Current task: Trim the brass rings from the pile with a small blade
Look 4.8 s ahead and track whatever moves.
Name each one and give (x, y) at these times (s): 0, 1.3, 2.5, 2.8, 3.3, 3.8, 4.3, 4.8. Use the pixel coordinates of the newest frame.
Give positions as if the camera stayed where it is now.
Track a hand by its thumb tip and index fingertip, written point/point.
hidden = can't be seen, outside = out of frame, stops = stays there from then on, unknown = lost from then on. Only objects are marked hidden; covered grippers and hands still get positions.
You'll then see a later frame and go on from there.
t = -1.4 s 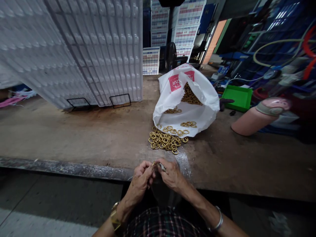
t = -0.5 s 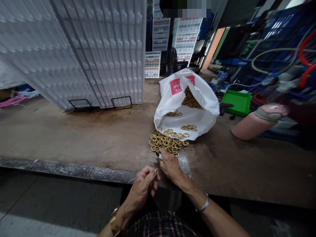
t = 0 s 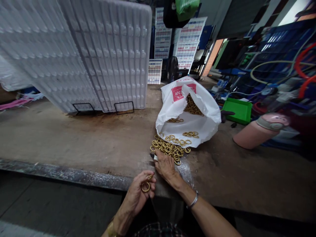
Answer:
small blade with white handle: (155, 157) (165, 167) (162, 174) (158, 177) (158, 172) (157, 160) stops
handful of brass rings: (146, 184) (156, 175) (155, 175) (154, 174) (154, 179) (147, 186) stops
left hand: (150, 174)/(152, 173) (155, 176)/(158, 177) (154, 173)/(154, 181) (156, 173)/(155, 180) (157, 178)/(155, 186) (151, 173)/(152, 173) (149, 170)/(149, 175) (153, 173)/(152, 170)
right hand: (158, 159)/(155, 155) (159, 169)/(157, 173) (160, 174)/(156, 174) (163, 180)/(156, 178) (164, 177)/(159, 174) (161, 163)/(159, 158) stops

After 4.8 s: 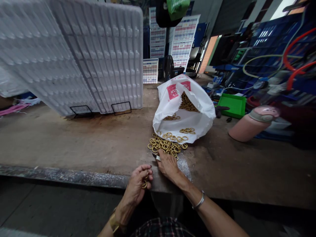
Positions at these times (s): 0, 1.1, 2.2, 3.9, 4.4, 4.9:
small blade with white handle: (157, 157) (160, 164) (156, 172) (166, 162) stops
handful of brass rings: (145, 182) (151, 170) (151, 169) (155, 171) stops
left hand: (151, 170)/(150, 167) (153, 167)/(153, 171) (150, 168)/(151, 174) (157, 165)/(155, 167) (159, 166)/(158, 171) (157, 166)/(156, 171)
right hand: (161, 159)/(159, 155) (153, 164)/(155, 169) (160, 175)/(154, 173) (159, 162)/(159, 169) stops

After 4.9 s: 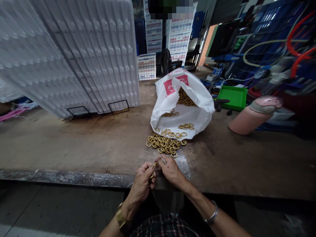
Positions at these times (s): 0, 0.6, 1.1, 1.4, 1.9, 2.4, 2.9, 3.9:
small blade with white handle: (163, 160) (156, 168) (158, 152) (150, 145) (160, 148) (163, 172) (163, 167) (158, 170)
handful of brass rings: (154, 170) (151, 172) (148, 182) (143, 184) (143, 182) (151, 172) (154, 169) (153, 171)
left hand: (154, 165)/(154, 169) (151, 164)/(152, 169) (152, 171)/(152, 176) (145, 169)/(147, 173) (145, 167)/(146, 172) (152, 165)/(152, 169) (156, 170)/(156, 174) (154, 168)/(154, 173)
right hand: (159, 160)/(157, 165) (160, 170)/(155, 167) (164, 155)/(159, 152) (155, 146)/(152, 141) (162, 150)/(157, 148) (158, 171)/(154, 171) (156, 164)/(160, 171) (162, 174)/(155, 172)

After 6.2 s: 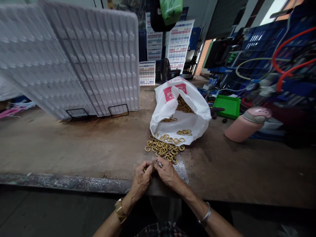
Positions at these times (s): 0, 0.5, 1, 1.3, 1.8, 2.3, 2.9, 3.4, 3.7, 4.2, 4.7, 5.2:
small blade with white handle: (159, 163) (160, 163) (155, 168) (155, 162) (157, 163) (157, 164) (156, 165) (157, 166) (158, 166) (155, 174) (154, 174) (154, 170)
handful of brass rings: (150, 168) (152, 168) (151, 167) (150, 170) (146, 177) (149, 173) (144, 180) (143, 181) (143, 182) (143, 180) (143, 182) (143, 184)
left hand: (153, 165)/(155, 169) (154, 166)/(153, 170) (152, 165)/(152, 169) (153, 169)/(151, 174) (146, 166)/(148, 171) (150, 168)/(149, 171) (149, 169)/(148, 167) (149, 172)/(147, 169) (149, 172)/(146, 171) (148, 170)/(146, 171) (148, 170)/(145, 173) (151, 175)/(147, 177)
right hand: (153, 161)/(154, 167) (155, 160)/(155, 167) (160, 172)/(154, 168) (159, 168)/(155, 164) (150, 165)/(151, 175) (151, 164)/(151, 168) (148, 165)/(147, 168) (149, 167)/(148, 170) (149, 167)/(150, 171) (158, 177)/(152, 174) (160, 177)/(152, 175) (160, 175)/(154, 172)

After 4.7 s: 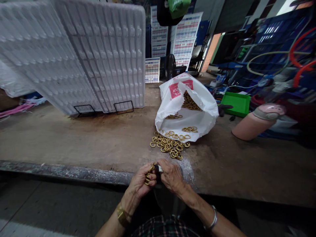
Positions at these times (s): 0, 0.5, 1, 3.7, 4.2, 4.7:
small blade with white handle: (159, 169) (159, 164) (160, 170) hidden (186, 160) (187, 124)

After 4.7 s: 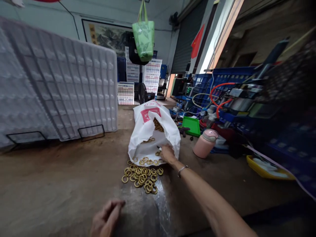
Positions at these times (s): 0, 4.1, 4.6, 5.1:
small blade with white handle: (159, 149) (159, 174) (152, 192) (148, 199)
single brass ring: hidden (150, 176) (144, 207) (138, 205)
right hand: (159, 152)/(160, 150) (151, 179)/(149, 178) (146, 207)/(145, 200) (140, 198)/(140, 205)

